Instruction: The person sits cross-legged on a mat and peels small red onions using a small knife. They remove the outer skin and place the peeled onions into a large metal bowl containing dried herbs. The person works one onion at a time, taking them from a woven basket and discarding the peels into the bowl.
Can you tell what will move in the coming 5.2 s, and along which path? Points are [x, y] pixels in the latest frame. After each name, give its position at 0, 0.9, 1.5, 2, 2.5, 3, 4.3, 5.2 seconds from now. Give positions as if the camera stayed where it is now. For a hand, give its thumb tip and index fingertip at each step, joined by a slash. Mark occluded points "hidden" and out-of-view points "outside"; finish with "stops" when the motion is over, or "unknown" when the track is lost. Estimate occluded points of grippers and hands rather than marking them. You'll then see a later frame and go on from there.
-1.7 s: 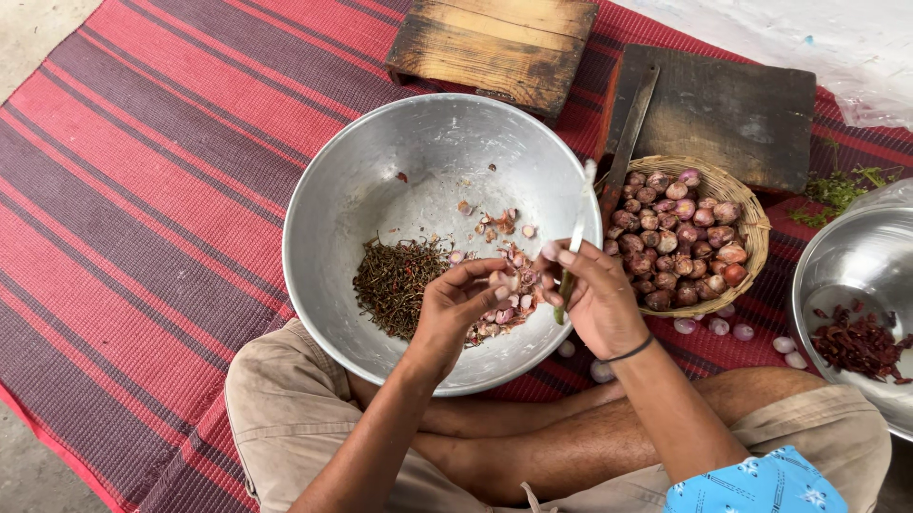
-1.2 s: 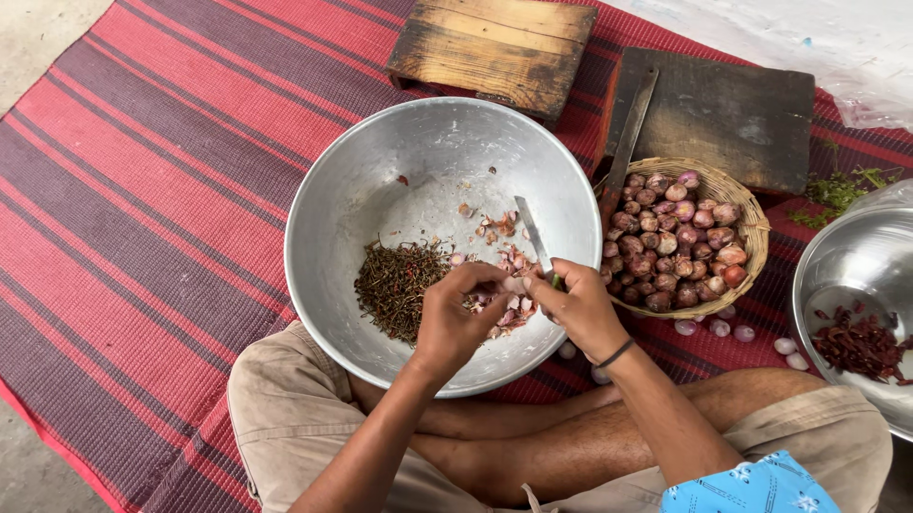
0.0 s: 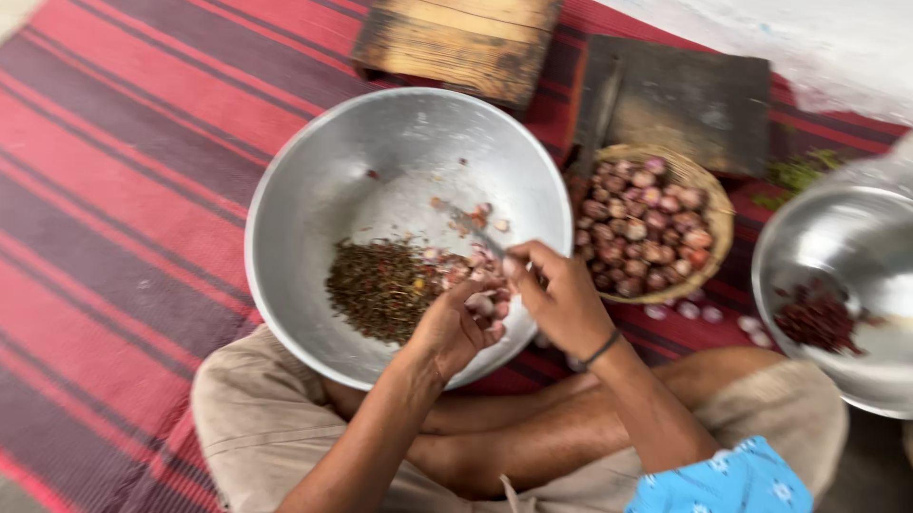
small green-handled knife: [488, 242] [712, 153] [759, 167] [765, 166] [756, 164] [696, 168] [479, 246] [494, 246]
small pale pink onion: [481, 304] [520, 324] [546, 338] stops
small red onion: hidden hidden hidden hidden hidden [599, 175] [476, 286] [472, 268]
left hand: [478, 282]/[496, 286] [617, 310]/[612, 295] [581, 259]/[586, 216] [599, 254]/[606, 201] [594, 185]/[611, 155] [591, 164]/[601, 162] [476, 287]/[481, 258] [471, 286]/[478, 252]
right hand: [510, 265]/[507, 263] [706, 183]/[691, 190] [742, 186]/[729, 190] [747, 185]/[734, 193] [740, 182]/[724, 186] [691, 195]/[674, 197] [494, 280]/[493, 315] [504, 260]/[521, 311]

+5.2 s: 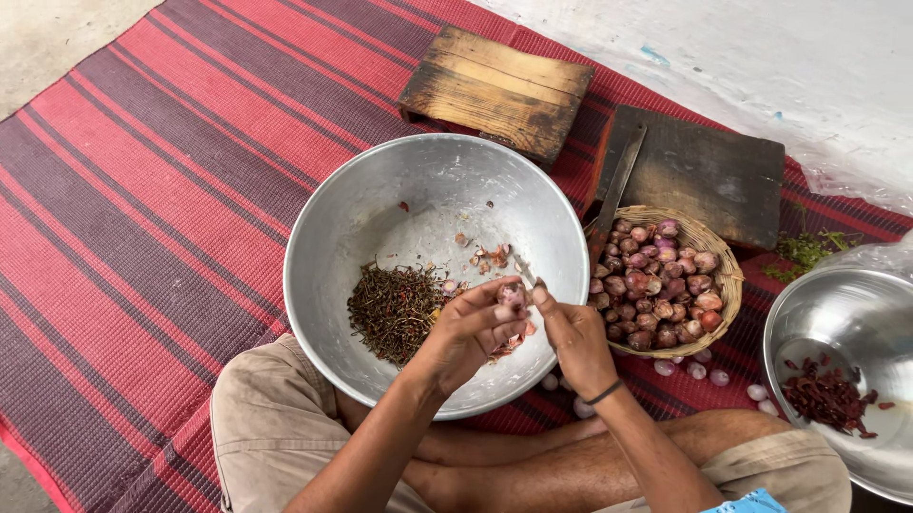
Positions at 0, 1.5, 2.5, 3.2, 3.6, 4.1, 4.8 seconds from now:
small green-handled knife: [531, 279] [525, 286] [538, 283] [528, 326] [525, 321] [580, 271] [849, 234]
small red onion: [511, 296] [517, 301] [486, 288] [510, 302] [509, 300] [482, 276] hidden
left hand: [508, 312]/[517, 282] [518, 318]/[525, 287] [477, 290]/[489, 274] [496, 305]/[512, 288] [495, 298]/[514, 284] [467, 272]/[481, 262] [638, 338]/[635, 306]
right hand: [540, 293]/[549, 345] [535, 307]/[535, 345] [525, 305]/[557, 335] [509, 339]/[541, 338] [507, 335]/[539, 337] [571, 291]/[567, 311] [833, 259]/[766, 273]

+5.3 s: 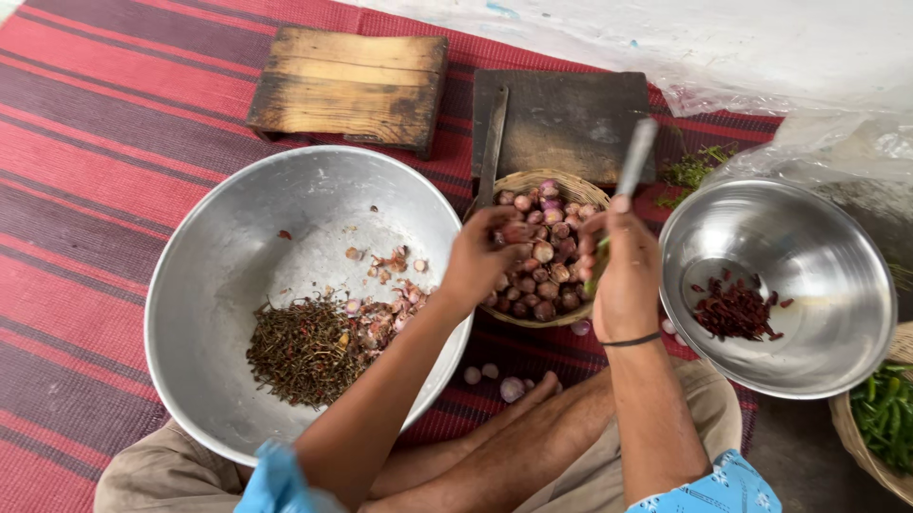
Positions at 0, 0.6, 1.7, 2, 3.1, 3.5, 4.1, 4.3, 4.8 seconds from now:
small green-handled knife: [625, 188] [415, 298] [400, 295] [391, 307] [398, 322] [375, 336] [385, 324] stops
small purple-red onion: [516, 232] [391, 303] [359, 310] [365, 311] [378, 322] [356, 315] [377, 335] stops
left hand: [521, 252]/[515, 213] [390, 306]/[389, 281] [354, 316]/[363, 296] [361, 317]/[361, 297] [373, 333]/[376, 306] [354, 322]/[356, 310] [368, 327]/[385, 314] [373, 326]/[387, 325] [370, 325]/[384, 323]
right hand: [621, 209]/[590, 234] [423, 323]/[438, 344] [411, 305]/[428, 349] [403, 335]/[420, 353] [398, 314]/[430, 360] [382, 356]/[417, 369] [380, 350]/[411, 339] [388, 347]/[423, 343] [391, 340]/[411, 348]

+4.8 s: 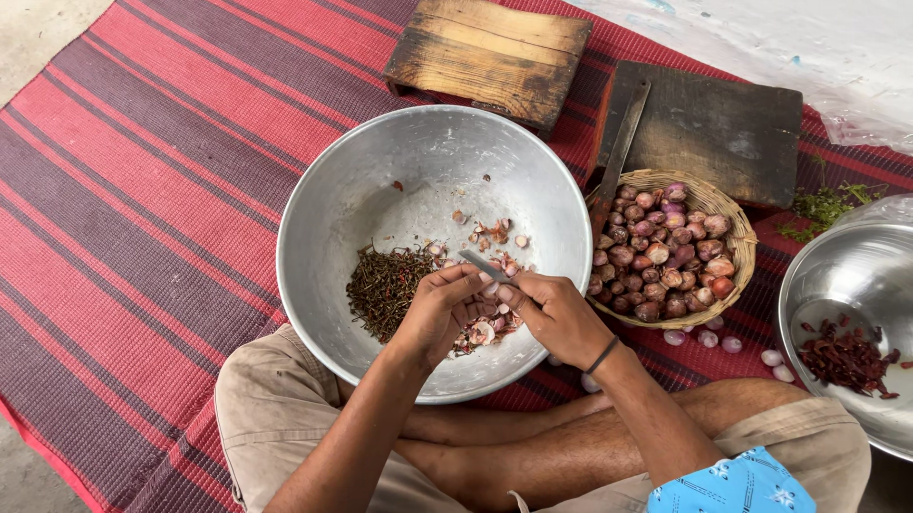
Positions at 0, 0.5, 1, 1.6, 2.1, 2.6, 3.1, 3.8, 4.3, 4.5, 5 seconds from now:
small green-handled knife: [498, 275] [500, 268] [481, 301] [498, 270] [502, 274] [510, 267] [491, 287] [499, 279] [491, 284] [512, 260] [507, 262]
small purple-red onion: [489, 285] [490, 281] [486, 267] [488, 277] [482, 271] [495, 275] [494, 266] [495, 267] [495, 263] [495, 268] [497, 275]
left hand: [481, 273]/[494, 274] [480, 267]/[488, 275] [470, 260]/[479, 268] [475, 267]/[487, 273] [466, 257]/[476, 265] [479, 264]/[490, 275] [472, 266]/[485, 262] [476, 265]/[489, 260] stops
right hand: [500, 292]/[513, 305] [500, 287]/[502, 292] [480, 315]/[516, 321] [500, 288]/[511, 299] [500, 300]/[517, 307] [504, 286]/[511, 298] [493, 303]/[521, 323] [497, 293]/[529, 313] [494, 299]/[521, 314] [507, 283]/[515, 296] [509, 276]/[530, 300]

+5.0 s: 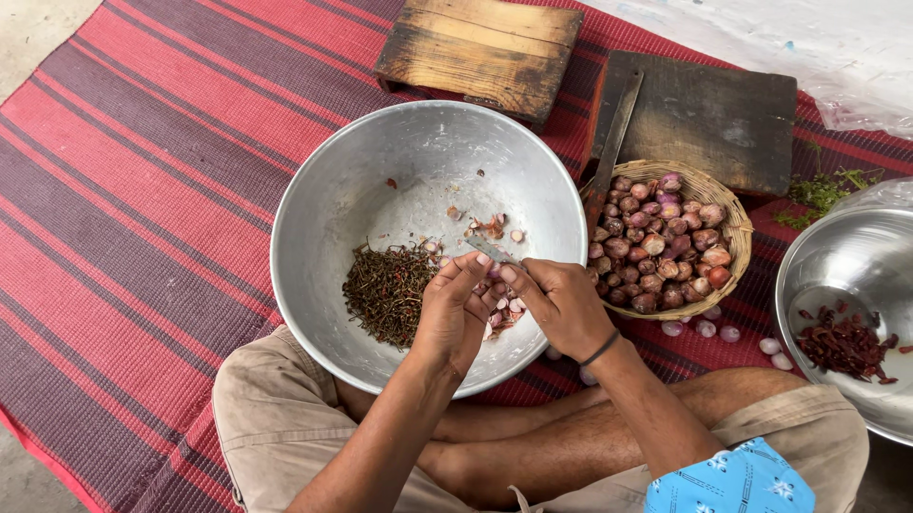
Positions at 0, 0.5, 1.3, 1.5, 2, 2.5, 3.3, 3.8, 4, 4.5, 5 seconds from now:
small green-handled knife: [504, 258] [514, 257] [503, 266] [480, 293] [519, 254] [483, 308] [527, 261] [524, 254] [513, 264] [498, 266] [529, 261]
small purple-red onion: [494, 271] [489, 257] [492, 274] [482, 255] [481, 263] [479, 262] [507, 275] [502, 277] [503, 282] [505, 281] [501, 291]
left hand: [478, 259]/[482, 257] [470, 250]/[485, 246] [479, 264]/[491, 256] [472, 254]/[481, 252] [467, 264]/[485, 256] [467, 264]/[481, 253] [488, 271]/[502, 262] [488, 267]/[505, 272] [491, 271]/[506, 275] [491, 273]/[501, 278] [492, 278]/[512, 273]
right hand: [506, 272]/[528, 295] [503, 282]/[526, 294] [500, 280]/[531, 303] [487, 308]/[513, 315] [500, 285]/[521, 290] [490, 320]/[511, 321] [501, 302]/[505, 266] [524, 287]/[520, 265] [519, 292]/[514, 263] [522, 286]/[530, 272] [530, 278]/[538, 274]

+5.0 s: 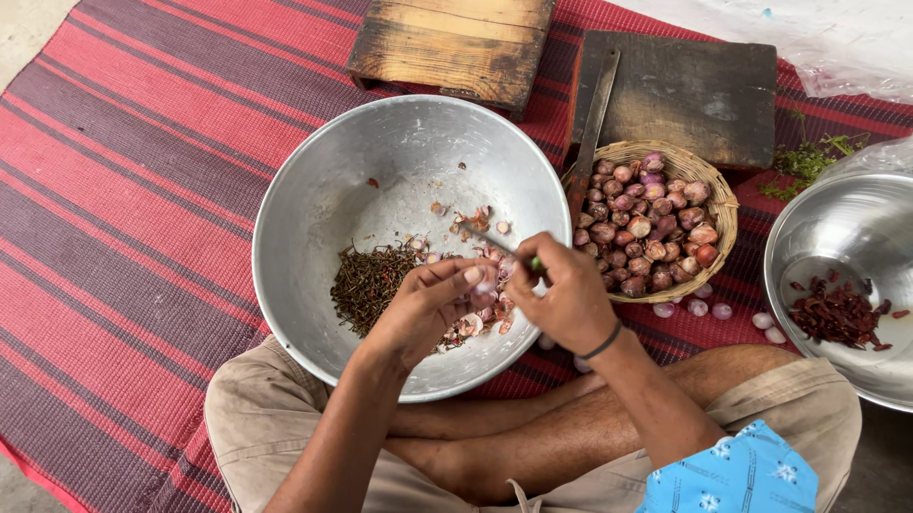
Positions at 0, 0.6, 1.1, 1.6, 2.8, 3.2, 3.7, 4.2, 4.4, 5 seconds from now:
small green-handled knife: [508, 252] [489, 256] [482, 272] [506, 258] [734, 140] [744, 133] [735, 139] [689, 150] [582, 193] [492, 236]
small purple-red onion: [482, 285] [468, 265] [471, 288] [454, 265] hidden hidden hidden hidden hidden hidden
small unpeeled red onion: hidden hidden hidden hidden hidden hidden hidden [603, 196] [552, 203] [492, 256]
left hand: [472, 272]/[492, 265] [460, 268]/[473, 247] [474, 288]/[487, 280] [453, 265]/[464, 249] [582, 241]/[589, 212] [576, 236]/[582, 221] [585, 248]/[618, 215] [615, 206]/[616, 179] [551, 204]/[562, 187] [500, 259]/[504, 242]
right hand: [510, 270]/[518, 264] [487, 281]/[509, 287] [485, 298]/[484, 306] [498, 287]/[510, 289] [699, 167]/[695, 180] [704, 160]/[698, 179] [698, 165]/[698, 189] [665, 173]/[653, 186] [589, 219]/[587, 244] [503, 265]/[516, 291]

